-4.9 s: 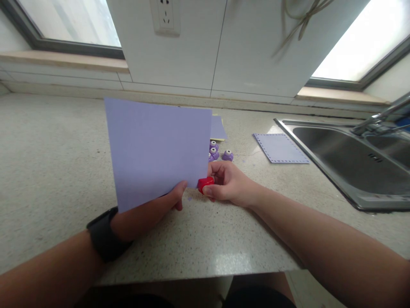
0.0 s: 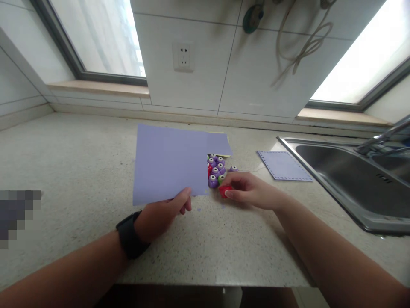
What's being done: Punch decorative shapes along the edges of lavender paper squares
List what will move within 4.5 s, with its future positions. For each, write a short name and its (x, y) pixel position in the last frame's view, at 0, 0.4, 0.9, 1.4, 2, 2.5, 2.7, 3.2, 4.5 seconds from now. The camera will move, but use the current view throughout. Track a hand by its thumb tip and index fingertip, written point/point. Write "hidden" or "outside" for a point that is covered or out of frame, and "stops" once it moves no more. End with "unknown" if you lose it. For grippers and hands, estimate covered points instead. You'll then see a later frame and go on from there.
lavender paper square: (172, 164) (174, 165) (190, 172) (212, 168) (218, 160) (211, 171) (203, 177) (186, 158) (168, 160)
red craft punch: (225, 191) (226, 204) stops
green craft punch: (222, 179) (222, 179) (222, 179) (222, 179) (222, 179) (222, 179) (222, 179) (222, 179) (231, 167)
left hand: (190, 188)/(185, 212) (188, 191)/(184, 212) (197, 205)/(187, 215) (191, 186)/(192, 188) (193, 190)/(188, 198) (198, 195)/(193, 206) (202, 204)/(195, 214) (194, 185)/(185, 204) (187, 180)/(186, 195)
right hand: (223, 195)/(222, 194) (224, 204)/(223, 197) (225, 170)/(222, 166) (231, 170)/(231, 167) (236, 165)/(238, 165) (234, 167)/(234, 168) (229, 170)/(229, 170) (237, 166)/(235, 167) (228, 172)/(225, 165)

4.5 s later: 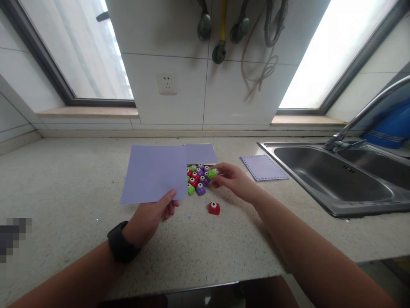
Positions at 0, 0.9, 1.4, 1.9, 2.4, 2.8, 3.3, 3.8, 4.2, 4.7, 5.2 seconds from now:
lavender paper square: (157, 174) (160, 175) (159, 176) (157, 177) (157, 185) (159, 188) (155, 187) stops
green craft punch: (213, 174) (198, 188) (197, 191) (196, 193) (196, 196) (197, 195) (197, 197) stops
left hand: (175, 190)/(175, 205) (179, 197)/(176, 213) (180, 199)/(177, 214) (180, 197)/(178, 213) (183, 202)/(183, 219) (187, 207)/(184, 227) (184, 204)/(180, 228) stops
right hand: (211, 178)/(210, 172) (199, 192)/(200, 185) (198, 195)/(198, 186) (196, 197)/(195, 188) (196, 197)/(194, 193) (196, 194)/(194, 195) (196, 197)/(194, 200) stops

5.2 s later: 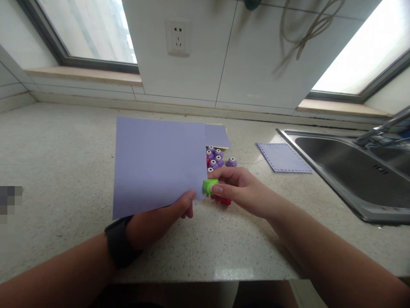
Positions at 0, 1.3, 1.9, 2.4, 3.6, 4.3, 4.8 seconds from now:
right hand: (208, 188)/(204, 188) (208, 189)/(204, 187) (207, 191)/(204, 190) (205, 192)/(207, 192) (210, 190)/(204, 187) (207, 192)/(204, 190) (205, 196)/(207, 192)

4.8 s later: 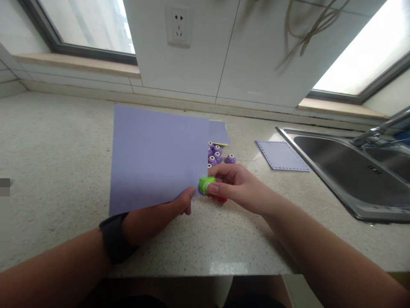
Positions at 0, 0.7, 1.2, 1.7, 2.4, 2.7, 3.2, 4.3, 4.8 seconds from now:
lavender paper square: (160, 158) (159, 162) hidden hidden (160, 161) (159, 161) (162, 158) (176, 154) (167, 155)
green craft punch: (206, 185) (209, 187) (209, 187) (209, 188) (208, 187) (210, 183) (227, 163) (234, 183) (234, 183)
right hand: (203, 191)/(206, 188) (204, 198)/(208, 193) (202, 201)/(209, 193) (199, 200)/(212, 191) (200, 193)/(211, 190) (205, 185)/(209, 185) (224, 158)/(225, 167) (234, 163)/(230, 165) (209, 173)/(211, 165)

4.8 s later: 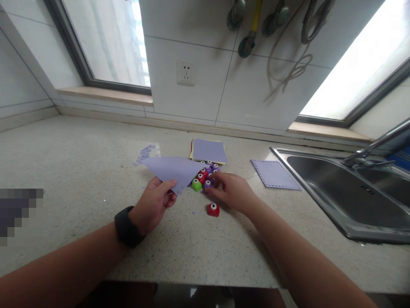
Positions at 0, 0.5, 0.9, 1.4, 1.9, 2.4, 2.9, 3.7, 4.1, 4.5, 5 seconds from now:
lavender paper square: (173, 173) (173, 171) (173, 172) (169, 170) (166, 169) (168, 171) (169, 171) (176, 174) (195, 118) (196, 128) (202, 135)
green craft punch: (230, 198) (230, 198) (230, 198) (230, 198) (228, 200) (220, 212) stops
purple craft punch: (216, 174) (216, 174) (216, 174) (216, 174) (216, 174) (216, 174) (216, 174) (223, 168) (264, 140) (247, 156) (252, 163)
left hand: (180, 181)/(174, 177) (180, 182)/(174, 179) (180, 180)/(174, 179) (177, 178)/(170, 179) (176, 177)/(168, 177) (177, 179)/(170, 179) (178, 180)/(171, 179) (191, 185)/(186, 189) (217, 146)/(207, 134) (210, 153)/(205, 158) (221, 162)/(214, 169)
right hand: (207, 189)/(209, 182) (213, 191)/(210, 184) (209, 183)/(205, 176) (223, 168)/(219, 156) (228, 193)/(223, 194) (238, 173)/(233, 169) (221, 180)/(215, 172) (226, 172)/(225, 164) (268, 146)/(262, 136) (247, 164)/(246, 157) (245, 174)/(249, 157)

